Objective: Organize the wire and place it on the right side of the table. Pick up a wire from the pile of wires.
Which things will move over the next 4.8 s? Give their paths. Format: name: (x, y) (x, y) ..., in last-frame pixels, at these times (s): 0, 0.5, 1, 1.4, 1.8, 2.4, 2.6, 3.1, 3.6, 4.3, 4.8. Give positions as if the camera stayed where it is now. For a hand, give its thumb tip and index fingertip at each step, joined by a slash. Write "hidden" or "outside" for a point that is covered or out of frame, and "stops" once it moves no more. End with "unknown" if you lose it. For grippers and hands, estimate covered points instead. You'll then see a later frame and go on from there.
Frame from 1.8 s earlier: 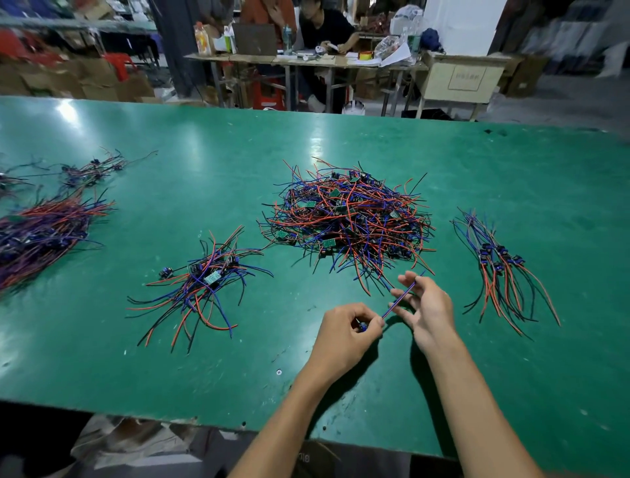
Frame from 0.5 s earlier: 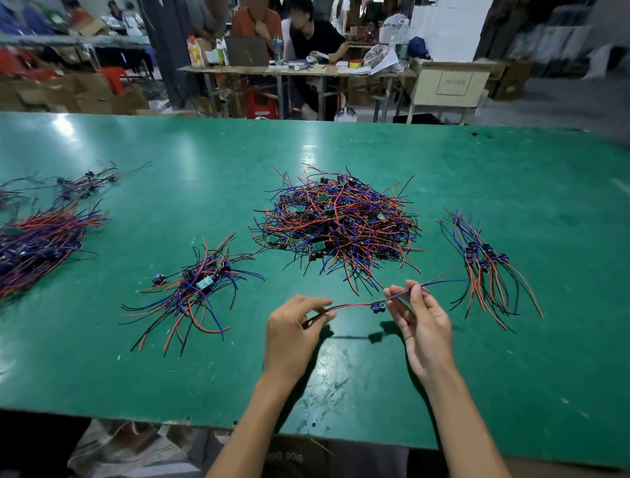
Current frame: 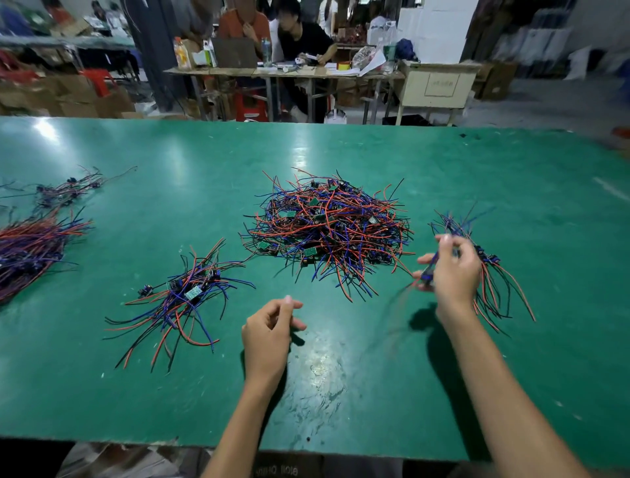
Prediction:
small circuit board with red, blue and black wires: hidden (379, 258) (345, 284) (334, 290) (339, 297) (354, 302) (345, 310) (336, 316) (339, 317) (340, 338) (339, 277)
left hand: (288, 298)/(303, 306) (291, 296)/(304, 304) (320, 296)/(334, 311) (332, 286)/(344, 298) (350, 307)/(345, 295) (350, 302)/(350, 300) (340, 303)/(343, 306) (326, 311)/(330, 325) (346, 307)/(352, 320) (349, 326)/(356, 336) (335, 265)/(341, 272)
right hand: (446, 240)/(436, 244) (389, 260)/(397, 259) (365, 296)/(373, 306) (330, 346)/(339, 342) (368, 287)/(351, 298) (357, 278)/(350, 262) (365, 271)/(355, 264) (349, 292)/(351, 280) (351, 297)/(341, 298) (377, 278)/(364, 273) (335, 312)/(341, 297)

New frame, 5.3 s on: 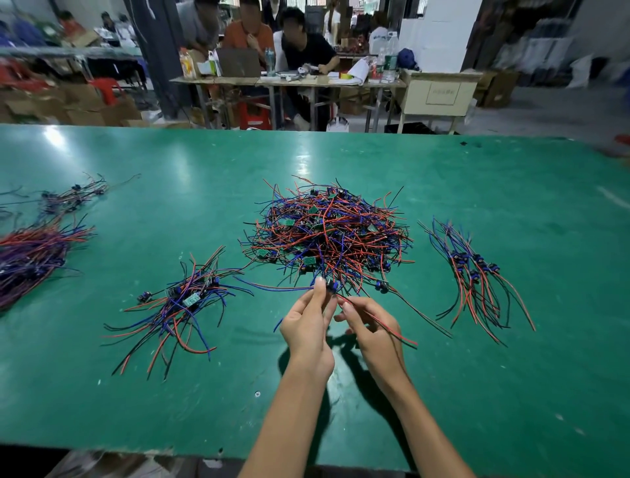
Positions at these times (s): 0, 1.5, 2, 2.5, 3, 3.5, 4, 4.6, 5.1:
small circuit board with red, blue and black wires: (333, 287) (340, 311) (338, 318) (345, 336) (343, 317) (357, 312) (394, 275) hidden hidden
small circuit board with red, blue and black wires: (381, 287) (381, 287) (381, 287) (381, 287) (381, 287) (381, 287) (381, 287) (380, 285) (337, 311)
left hand: (324, 282)/(325, 288) (336, 305)/(351, 317) (345, 314)/(350, 318) (355, 329)/(356, 334) (340, 312)/(347, 302) (340, 314)/(338, 304) (316, 304)/(315, 298) (307, 315)/(311, 306) (326, 303)/(338, 306)
right hand: (344, 308)/(341, 303) (347, 307)/(347, 313) (353, 306)/(343, 309) (392, 281)/(383, 278) (367, 296)/(357, 298) (384, 295)/(374, 291) (407, 268)/(398, 277) (374, 291)/(380, 280) (347, 312)/(337, 309)

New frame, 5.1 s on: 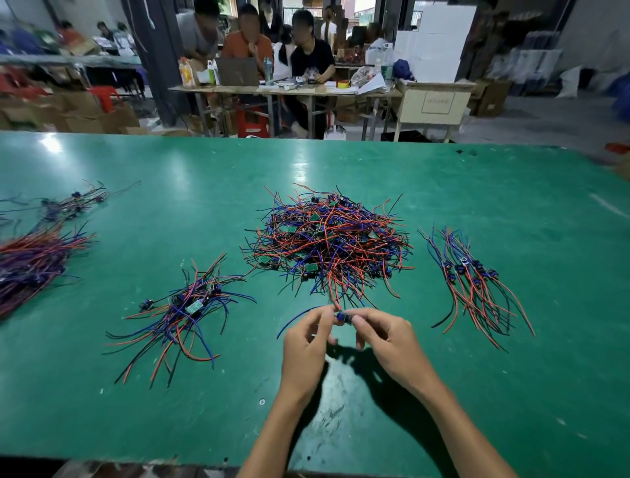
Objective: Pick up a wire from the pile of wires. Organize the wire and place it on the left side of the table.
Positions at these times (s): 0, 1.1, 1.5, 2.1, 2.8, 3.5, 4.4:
small circuit board with red, blue and black wires: (342, 317) (171, 291) (178, 298) stops
small circuit board with red, blue and black wires: hidden (352, 313) (356, 313) (334, 304) (340, 325) (379, 320) (362, 334)
left hand: (330, 310)/(342, 313) (197, 283)/(173, 287) (303, 309)/(297, 310) (317, 299)/(324, 309) (332, 337)/(329, 344) (225, 291)/(212, 289) (371, 326)/(363, 315)
right hand: (351, 318)/(341, 316) (346, 312)/(350, 306) (351, 313)/(352, 317) (332, 336)/(332, 335) (342, 301)/(344, 317) (384, 311)/(371, 312) (361, 311)/(357, 314)

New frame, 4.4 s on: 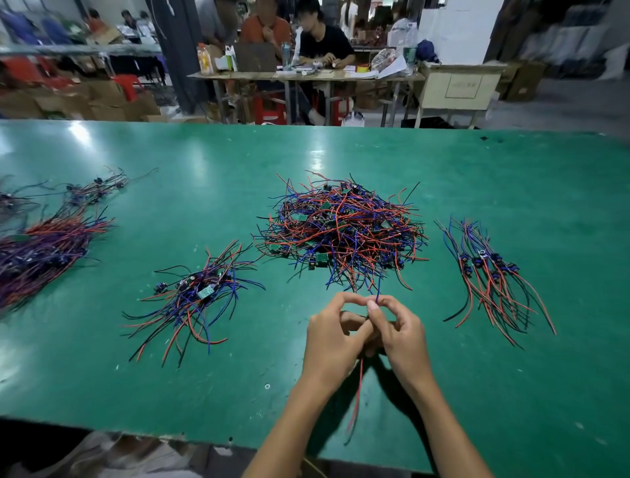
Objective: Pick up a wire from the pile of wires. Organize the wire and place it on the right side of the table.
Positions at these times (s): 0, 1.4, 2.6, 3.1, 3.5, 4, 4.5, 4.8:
small circuit board with red, blue and black wires: (368, 325) (364, 343) (355, 296) (358, 319) (348, 330) (354, 330) (354, 327) (344, 322)
left hand: (378, 317)/(370, 305) (369, 329)/(367, 335) (351, 290)/(353, 294) (362, 301)/(353, 297) (350, 313)/(363, 313) (358, 312)/(371, 321) (356, 319)/(363, 332) (348, 312)/(353, 321)
right hand: (368, 302)/(364, 304) (380, 290)/(367, 293) (374, 296)/(367, 295) (363, 303)/(356, 314) (366, 296)/(357, 299) (361, 306)/(348, 305) (375, 284)/(362, 280) (376, 280)/(365, 284)

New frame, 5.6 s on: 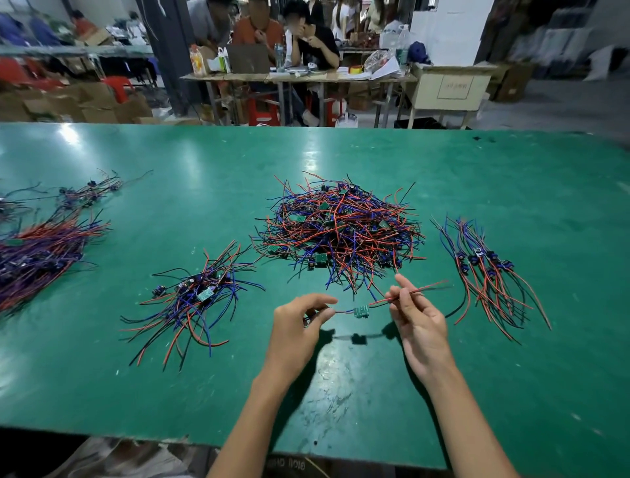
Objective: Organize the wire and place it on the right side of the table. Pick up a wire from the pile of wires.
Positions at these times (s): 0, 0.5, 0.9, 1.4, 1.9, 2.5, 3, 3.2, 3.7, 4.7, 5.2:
small circuit board with red, blue and black wires: (360, 311) (362, 302) (419, 262) (473, 259) hidden hidden hidden hidden hidden hidden hidden
small circuit board with red, blue and black wires: hidden hidden hidden hidden hidden (374, 285) (329, 279) (331, 291) (359, 297) (361, 325) (361, 333)
left hand: (333, 311)/(337, 302) (334, 304)/(340, 308) (315, 300)/(316, 300) (307, 301)/(313, 303) (312, 297)/(321, 304) (221, 267)/(214, 270) (319, 285)/(331, 294) (333, 290)/(342, 297) (332, 310)/(341, 309) (369, 314)/(378, 319) (368, 318)/(376, 335)
right hand: (401, 291)/(397, 278) (377, 298)/(371, 295) (431, 262)/(427, 261) (454, 260)/(454, 259) (392, 279)/(390, 287) (359, 289)/(370, 281) (345, 305)/(348, 315) (322, 329)/(330, 340) (361, 289)/(354, 289) (381, 297)/(367, 297) (369, 302)/(354, 308)

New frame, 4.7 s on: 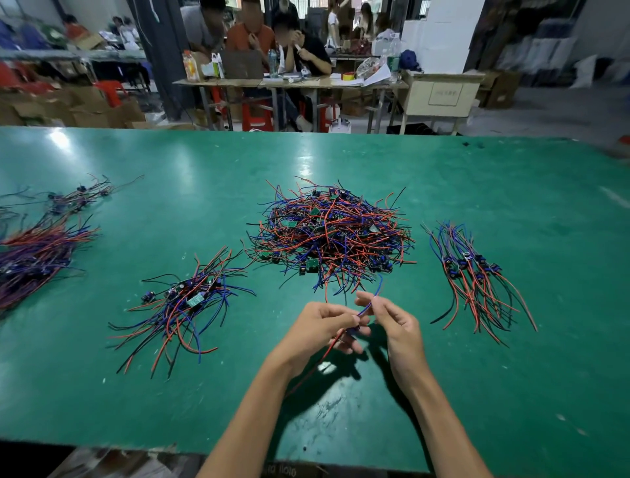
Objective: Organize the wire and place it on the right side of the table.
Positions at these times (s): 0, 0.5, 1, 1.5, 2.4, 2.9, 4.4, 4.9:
small circuit board with red, blue and black wires: (350, 329) (351, 337) (349, 342) (340, 298) (346, 305) (341, 313) (340, 329) (343, 318)
left hand: (358, 317)/(368, 322) (358, 322)/(365, 338) (358, 328)/(367, 339) (339, 284)/(349, 287) (279, 291)/(255, 296) (350, 306)/(356, 306) (333, 316)/(339, 332) (323, 321)/(329, 323)
right hand: (370, 301)/(356, 301) (359, 306)/(344, 312) (387, 287)/(376, 282) (338, 315)/(341, 304) (358, 300)/(353, 311) (350, 307)/(349, 315) (371, 302)/(361, 314) (381, 310)/(386, 295)

